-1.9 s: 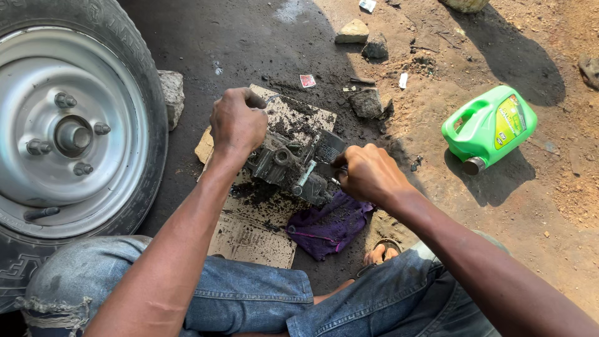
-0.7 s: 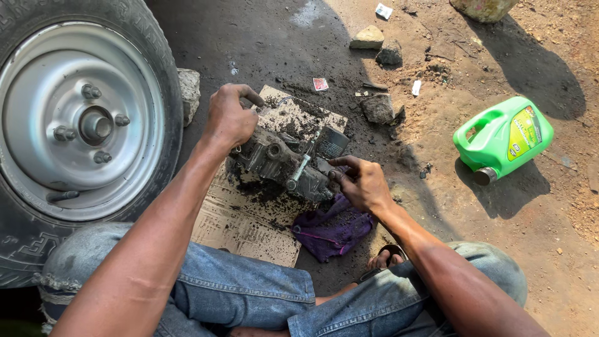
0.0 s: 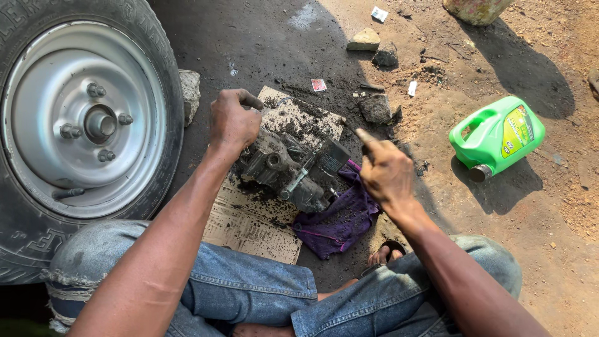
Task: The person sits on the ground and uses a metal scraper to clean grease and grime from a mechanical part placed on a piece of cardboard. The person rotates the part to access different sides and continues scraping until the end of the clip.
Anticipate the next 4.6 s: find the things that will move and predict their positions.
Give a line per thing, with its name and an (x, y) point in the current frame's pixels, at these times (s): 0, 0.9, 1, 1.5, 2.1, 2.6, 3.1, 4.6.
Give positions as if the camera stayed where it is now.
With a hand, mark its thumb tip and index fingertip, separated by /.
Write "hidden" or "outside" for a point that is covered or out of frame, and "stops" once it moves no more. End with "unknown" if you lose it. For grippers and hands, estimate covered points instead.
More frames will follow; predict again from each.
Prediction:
metal scraper: hidden (329, 173) (333, 164) (342, 175) (334, 187) (336, 188) (329, 198) (328, 206)
left hand: (250, 114)/(258, 106) (258, 115)/(273, 105) (254, 116)/(269, 106) (251, 114)/(261, 109) (255, 118)/(271, 112) (248, 116)/(255, 111) (246, 117)/(247, 102) (238, 117)/(242, 106)
right hand: (367, 154)/(361, 132) (334, 185)/(327, 168) (337, 175)/(334, 155) (351, 185)/(345, 165) (340, 192)/(333, 180) (347, 197)/(338, 181) (334, 205)/(329, 190) (342, 215)/(336, 213)

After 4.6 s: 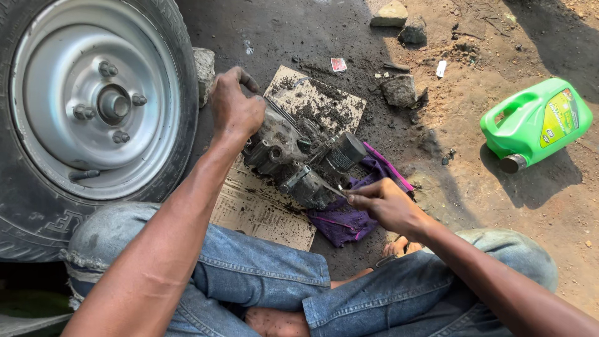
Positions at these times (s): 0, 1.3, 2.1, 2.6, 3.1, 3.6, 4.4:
greasy engine cover with oil filter: (295, 157) (291, 152) (293, 155) (298, 157) (328, 138) (335, 135) (332, 120)
metal scraper: (339, 193) (332, 193) (341, 193) (335, 180) (372, 172) (371, 185) (420, 143)
left hand: (250, 101)/(254, 90) (246, 101)/(250, 90) (244, 102)/(248, 91) (257, 82)/(258, 76) (357, 138)/(340, 90) (367, 151)/(356, 88) (328, 155)/(336, 122)
right hand: (353, 202)/(347, 200) (338, 201)/(334, 192) (349, 199)/(343, 193) (341, 185)/(337, 176) (377, 181)/(373, 162) (382, 195)/(375, 177) (417, 149)/(426, 137)

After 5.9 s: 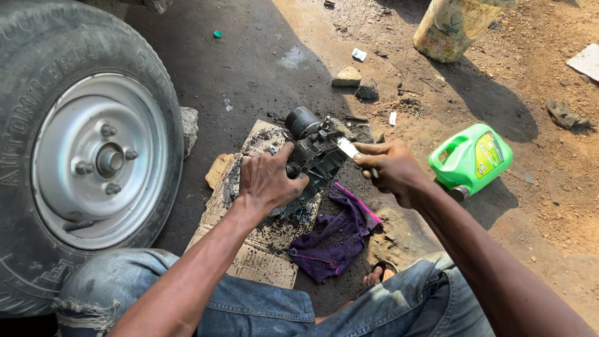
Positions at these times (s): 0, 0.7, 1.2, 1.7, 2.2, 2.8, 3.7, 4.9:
metal scraper: (355, 154) (359, 143) (357, 157) (358, 161) (352, 164) (349, 169) (348, 163) (348, 157)
left hand: (301, 175)/(288, 160) (297, 170)/(307, 138) (300, 174)/(310, 143) (299, 176)/(313, 145) (311, 182)/(313, 146) (312, 179)/(312, 143) (334, 177)/(312, 153) (339, 173)/(314, 153)
right hand: (361, 163)/(355, 149) (383, 154)/(378, 150) (356, 157)/(353, 166) (356, 164)/(353, 168) (356, 165)/(354, 168) (346, 170)/(344, 178) (354, 173)/(354, 181) (351, 169)/(367, 182)

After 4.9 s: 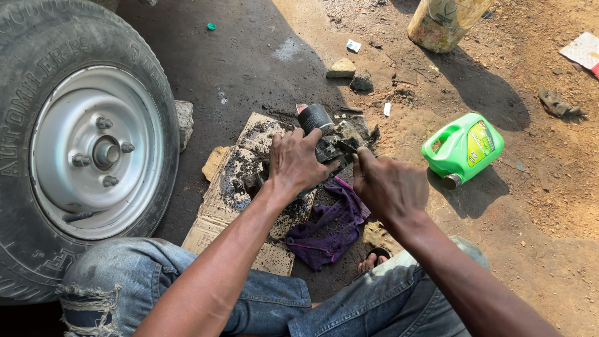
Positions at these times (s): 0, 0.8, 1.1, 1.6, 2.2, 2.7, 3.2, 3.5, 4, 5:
metal scraper: (350, 150) (345, 152) (342, 151) (353, 115) (350, 120) (339, 134) (339, 143) (339, 139) stops
left hand: (340, 166)/(316, 146) (339, 163)/(317, 146) (341, 161)/(311, 147) (337, 168)/(311, 148) (338, 166)/(310, 150) (330, 166)/(309, 147) (325, 169)/(309, 148) (325, 171)/(309, 151) (326, 168)/(315, 148) (335, 165)/(319, 144)
right hand: (353, 162)/(369, 174) (349, 159)/(344, 154) (343, 159)/(341, 152) (363, 126)/(360, 116) (362, 135)/(359, 130) (357, 148)/(346, 143) (360, 150)/(350, 144) (362, 149)/(348, 142) (347, 150)/(361, 158) (351, 145)/(356, 150)

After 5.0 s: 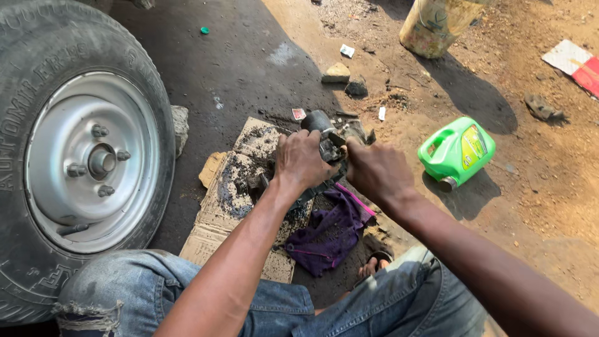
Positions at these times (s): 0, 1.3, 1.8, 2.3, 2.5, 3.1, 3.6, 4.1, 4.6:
metal scraper: (340, 142) (352, 145) (346, 157) (347, 161) (341, 161) (355, 158) (347, 160) (353, 148) (363, 161)
left hand: (333, 170)/(317, 149) (338, 167)/(315, 152) (335, 169)/(313, 152) (333, 168)/(303, 152) (328, 168)/(301, 151) (325, 168)/(295, 153) (328, 171)/(298, 152) (330, 178)/(300, 161) (321, 174)/(299, 154)
right hand: (350, 151)/(355, 156) (375, 156)/(366, 151) (356, 160)/(352, 149) (358, 174)/(354, 157) (354, 169)/(348, 155) (365, 160)/(361, 148) (355, 168)/(351, 154) (377, 148)/(350, 141) (375, 170)/(364, 154)

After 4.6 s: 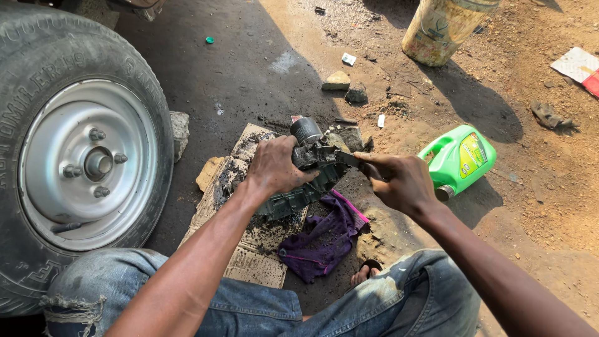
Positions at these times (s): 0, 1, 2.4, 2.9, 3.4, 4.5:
greasy engine cover with oil filter: (298, 174) (294, 164) (281, 172) (287, 171) (287, 169) (273, 180)
metal scraper: (356, 162) (337, 151) (322, 145) (327, 138) (344, 138) (340, 159)
left hand: (316, 175)/(295, 155) (326, 164)/(294, 152) (290, 164)/(265, 155) (309, 167)/(279, 157) (312, 169)/(284, 157) (275, 174)/(259, 153)
right hand: (369, 170)/(357, 155) (346, 155)/(340, 143) (330, 156)/(327, 133) (346, 150)/(338, 138) (351, 149)/(350, 136) (336, 167)/(338, 156)

